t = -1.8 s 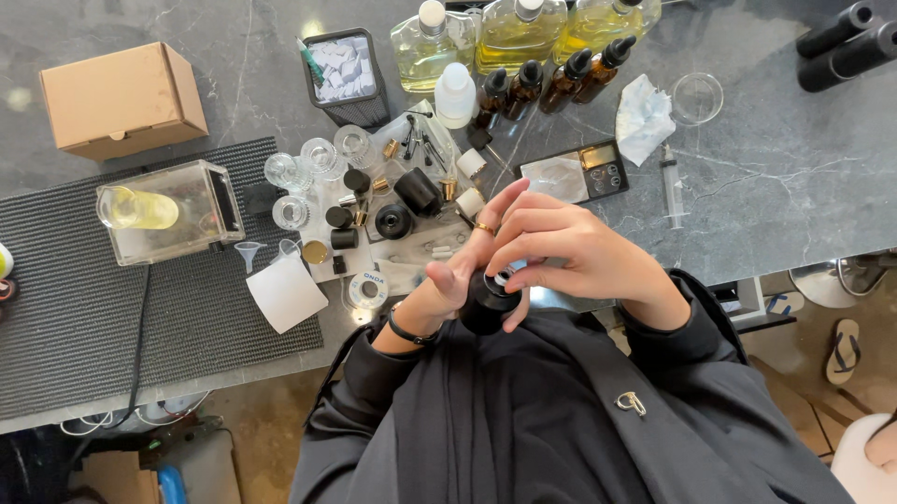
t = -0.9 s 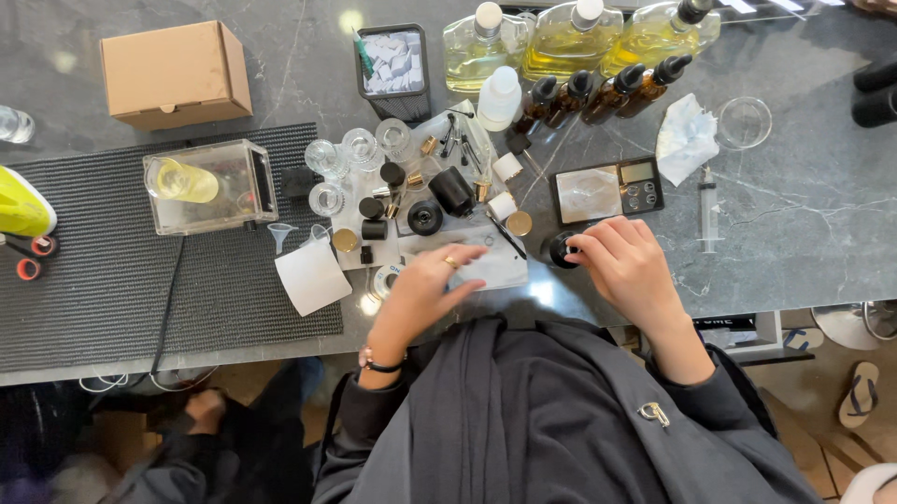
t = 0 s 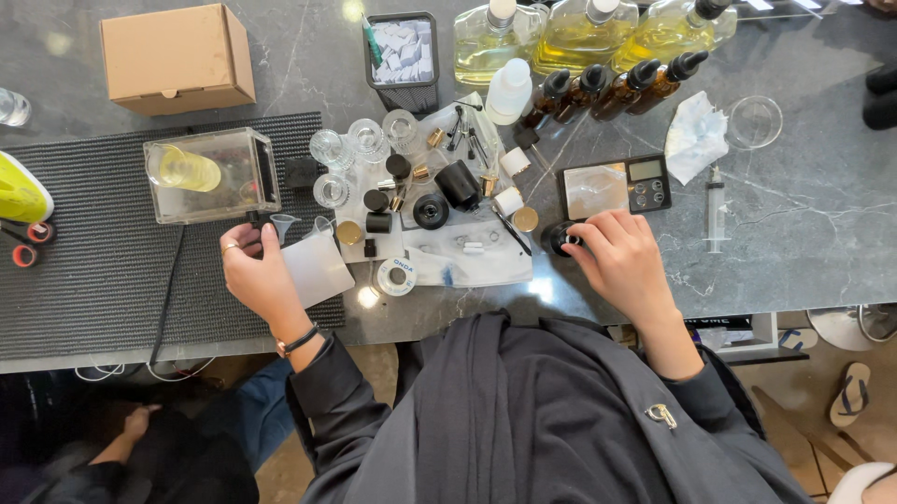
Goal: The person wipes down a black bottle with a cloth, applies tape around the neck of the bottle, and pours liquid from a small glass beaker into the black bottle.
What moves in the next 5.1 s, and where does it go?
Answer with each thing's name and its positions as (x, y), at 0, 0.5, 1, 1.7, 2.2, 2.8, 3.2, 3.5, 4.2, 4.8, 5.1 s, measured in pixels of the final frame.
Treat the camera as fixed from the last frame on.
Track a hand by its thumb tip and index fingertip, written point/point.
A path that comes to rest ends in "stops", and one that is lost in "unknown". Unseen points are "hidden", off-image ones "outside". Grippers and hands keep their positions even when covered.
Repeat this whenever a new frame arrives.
left hand: (271, 226)/(249, 226) (246, 233)/(235, 232) (249, 252)/(209, 234) (158, 225)/(131, 191) (162, 223)/(137, 188) stops
right hand: (566, 242)/(574, 233) (526, 254)/(520, 249) (309, 254)/(301, 248) (247, 225)/(260, 221) (252, 217)/(262, 214) (253, 216)/(261, 213) (254, 218)/(256, 216) (244, 218)/(255, 211) (244, 213)/(254, 211) (284, 216)/(270, 209) (267, 214)/(263, 219)

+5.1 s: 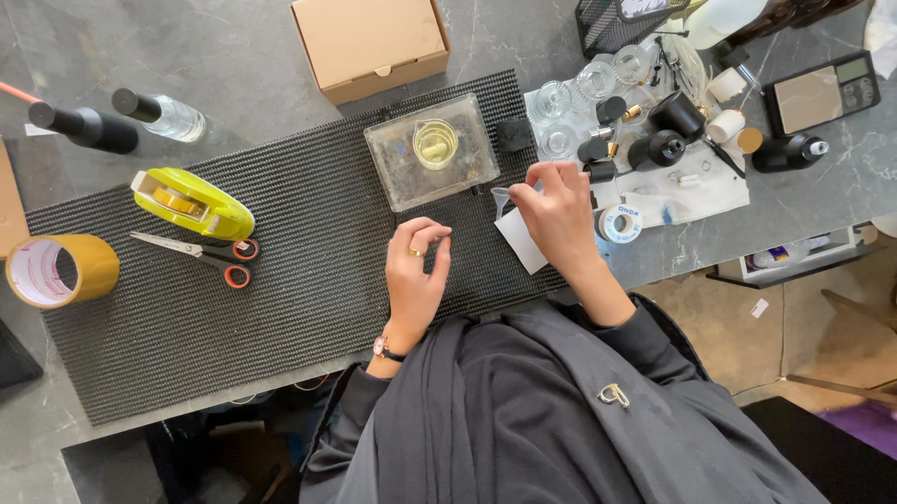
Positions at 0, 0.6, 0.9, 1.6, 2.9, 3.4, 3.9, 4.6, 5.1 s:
small glass beaker: (436, 144) (436, 144) (436, 144) (436, 144) (436, 144) (445, 160) (615, 198) outside outside
small clear plastic funnel: (502, 197) (486, 269) (477, 261) (462, 269) (460, 248) (434, 263) (499, 242) (825, 175) (836, 151)
left hand: (444, 238)/(447, 231) (473, 253)/(485, 246) (471, 260)/(471, 242) (458, 267)/(458, 252) (450, 256)/(448, 251) (426, 272)/(418, 266) (494, 247)/(485, 241) (824, 177)/(791, 164) (827, 154)/(800, 140)
right hand: (515, 189)/(515, 195) (505, 253)/(499, 262) (494, 245)/(494, 205) (534, 169)/(549, 134) (434, 186)/(462, 120) (424, 173)/(442, 136) (598, 222)/(631, 162) outside outside

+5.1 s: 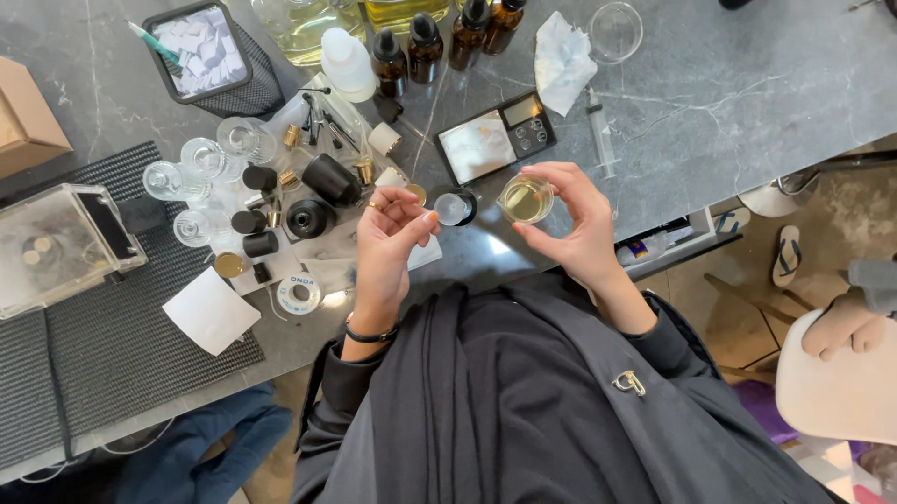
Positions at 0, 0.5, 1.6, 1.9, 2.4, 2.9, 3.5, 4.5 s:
small glass beaker: (527, 199) (503, 198) stops
small clear plastic funnel: (450, 209) (463, 214) stops
left hand: (432, 215)/(412, 200) (450, 218)/(428, 204) (455, 215)/(436, 200) stops
right hand: (512, 223)/(528, 171) (495, 219)/(499, 170) (503, 218)/(482, 173) stops

